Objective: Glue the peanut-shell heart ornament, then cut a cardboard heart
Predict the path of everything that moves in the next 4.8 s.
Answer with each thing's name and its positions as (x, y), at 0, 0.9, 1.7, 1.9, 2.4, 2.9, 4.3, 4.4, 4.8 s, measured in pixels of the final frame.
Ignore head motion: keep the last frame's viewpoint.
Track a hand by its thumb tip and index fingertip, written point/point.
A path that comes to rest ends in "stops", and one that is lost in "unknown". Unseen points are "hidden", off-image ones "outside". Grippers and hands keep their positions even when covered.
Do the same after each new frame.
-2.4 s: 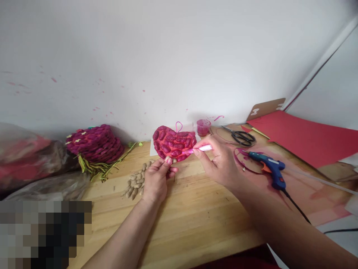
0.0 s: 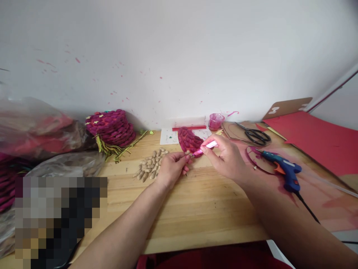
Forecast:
magenta peanut-shell heart ornament: (190, 142) (197, 150) (192, 143) (192, 142) (190, 142) stops
white and pink paintbrush: (205, 149) (207, 146) (209, 145) (210, 145) (236, 117) (219, 115) (202, 150) stops
left hand: (195, 155)/(193, 160) (199, 158)/(193, 167) (196, 156)/(192, 168) (196, 156)/(191, 168) (192, 154)/(191, 164) (192, 154)/(191, 163) (193, 155)/(195, 162) stops
right hand: (204, 146)/(204, 148) (206, 144)/(207, 147) (207, 143)/(208, 144) (208, 143)/(209, 143) (233, 114)/(233, 114) (216, 116)/(220, 116) (202, 151)/(199, 152) stops

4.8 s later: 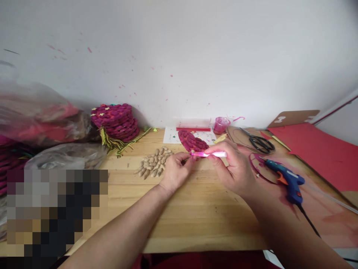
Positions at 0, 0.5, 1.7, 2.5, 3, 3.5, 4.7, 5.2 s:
magenta peanut-shell heart ornament: (193, 143) (194, 142) (196, 138) (199, 139) stops
white and pink paintbrush: (209, 154) (212, 153) (215, 151) (219, 147) (218, 150) (219, 147) (221, 148) (222, 147)
right hand: (210, 155)/(206, 155) (213, 154)/(210, 154) (218, 151)/(216, 148) (222, 147)/(219, 145) (220, 150)/(217, 148) (224, 146)/(220, 145) stops

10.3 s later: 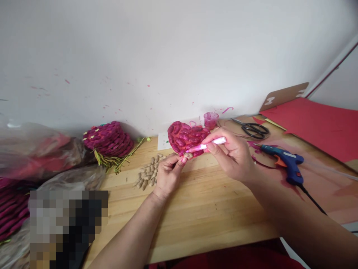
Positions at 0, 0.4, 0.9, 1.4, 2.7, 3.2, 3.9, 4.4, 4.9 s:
magenta peanut-shell heart ornament: (187, 139) (188, 140) (187, 141) (187, 141) (187, 148) (186, 146) (183, 144) (186, 144) (187, 145)
white and pink paintbrush: (206, 146) (205, 146) (205, 145) (205, 145) (223, 124) (211, 113) (221, 108) (205, 146) (203, 148)
right hand: (207, 146)/(204, 145) (206, 145)/(203, 144) (205, 145)/(203, 142) (206, 143)/(204, 142) (222, 118)/(221, 119) (206, 116)/(210, 116) (220, 104)/(220, 106) (204, 146)/(204, 143) (203, 147)/(203, 147)

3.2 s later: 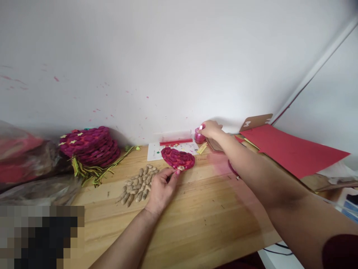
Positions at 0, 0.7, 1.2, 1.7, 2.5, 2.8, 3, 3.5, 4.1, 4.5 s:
white and pink paintbrush: (201, 129) (211, 126) (199, 161) (198, 163) (196, 167) (195, 168) (194, 168) (195, 168) (195, 169) (197, 166)
right hand: (197, 131)/(200, 131) (210, 123)/(211, 125) (199, 161)/(199, 158) (197, 161)/(198, 161) (195, 167)/(195, 167) (193, 168)/(194, 169) (193, 169)/(193, 170) (192, 169)/(193, 169) (192, 169)/(194, 170) (195, 167)/(195, 167)

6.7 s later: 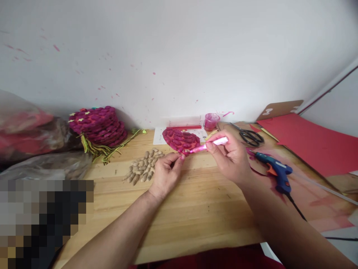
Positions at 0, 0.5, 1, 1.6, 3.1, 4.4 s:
white and pink paintbrush: (209, 145) (209, 146) (210, 144) (212, 144) (209, 143) (224, 126)
right hand: (208, 145)/(209, 144) (209, 144)/(210, 143) (211, 141)/(212, 141) (211, 142)/(212, 143) (206, 143)/(208, 143) (224, 122)/(223, 124)

